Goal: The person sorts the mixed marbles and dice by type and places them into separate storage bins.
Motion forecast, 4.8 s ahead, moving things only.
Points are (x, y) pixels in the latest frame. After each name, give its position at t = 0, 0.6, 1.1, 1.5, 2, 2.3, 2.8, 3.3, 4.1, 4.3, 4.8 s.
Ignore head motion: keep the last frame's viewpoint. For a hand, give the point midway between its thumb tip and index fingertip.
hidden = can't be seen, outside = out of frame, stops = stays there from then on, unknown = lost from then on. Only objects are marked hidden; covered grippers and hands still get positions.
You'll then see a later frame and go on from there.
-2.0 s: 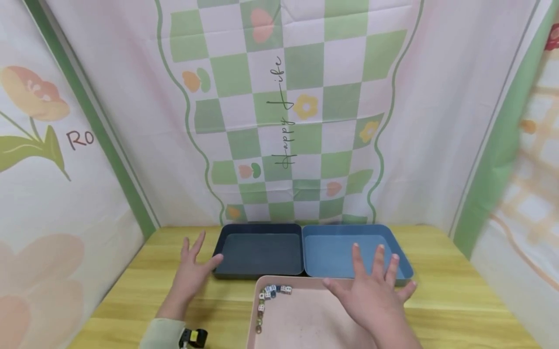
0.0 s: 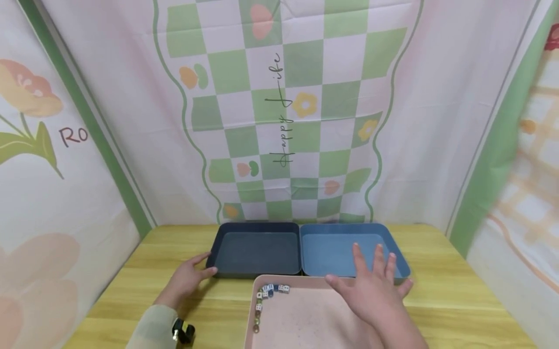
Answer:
right hand: (354, 259) (336, 249) (317, 257) (297, 279) (279, 308) (275, 318) (271, 327) (268, 332) stops

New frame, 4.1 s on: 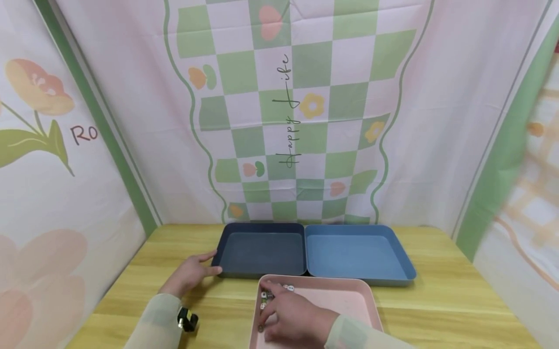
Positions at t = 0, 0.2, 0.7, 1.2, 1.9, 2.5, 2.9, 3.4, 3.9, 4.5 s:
dark green glass marble: (260, 330) (260, 330) (260, 330) (259, 331) hidden hidden hidden (272, 295) (286, 257) (287, 233)
right hand: (273, 333) (273, 333) (270, 333) (270, 335) (270, 335) (270, 334) (273, 327) (283, 294) (297, 256) (298, 232)

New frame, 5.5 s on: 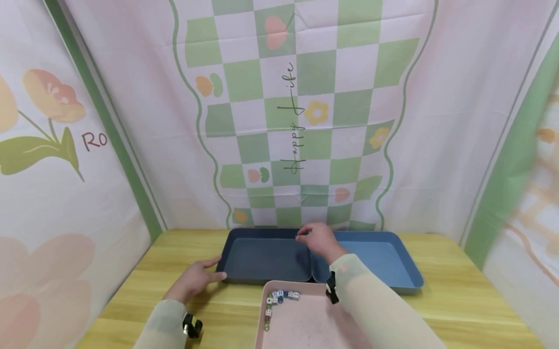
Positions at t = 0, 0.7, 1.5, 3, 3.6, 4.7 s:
dark green glass marble: (297, 238) (268, 250) (234, 265) stops
right hand: (308, 237) (308, 230) (312, 231) (301, 241) (291, 257) (281, 306)

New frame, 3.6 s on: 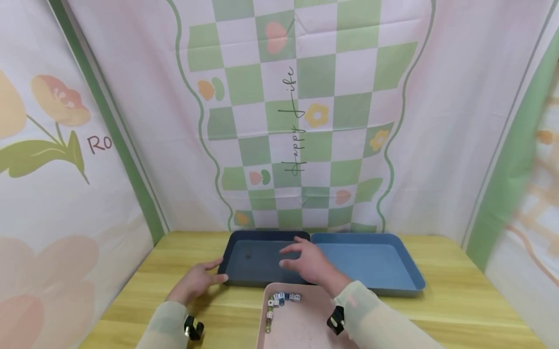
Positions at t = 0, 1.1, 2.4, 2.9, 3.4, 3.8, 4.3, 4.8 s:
right hand: (292, 258) (281, 307) (281, 331) (281, 330) (281, 330) (278, 332) stops

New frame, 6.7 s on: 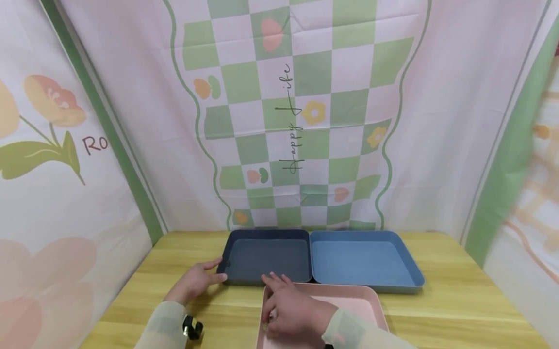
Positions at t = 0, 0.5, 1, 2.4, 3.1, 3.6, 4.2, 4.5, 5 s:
yellow-green glass marble: hidden hidden (268, 303) (276, 237) (277, 227) (274, 225) (254, 244) stops
right hand: (278, 328) (278, 320) (279, 302) (288, 237) (288, 228) (290, 229) (290, 226) (293, 220) (299, 224)

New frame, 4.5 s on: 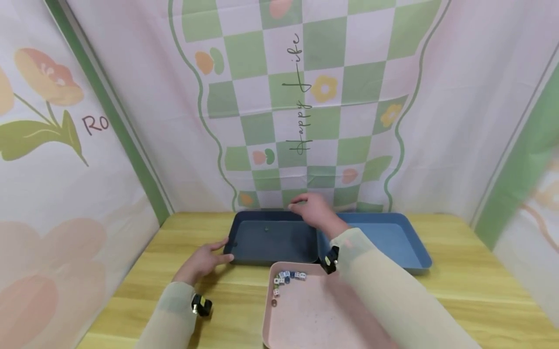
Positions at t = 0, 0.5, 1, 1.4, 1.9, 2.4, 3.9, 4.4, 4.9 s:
right hand: (300, 204) (307, 209) (319, 229) (330, 258) (349, 296) (314, 260) (285, 295) (285, 303) (287, 305)

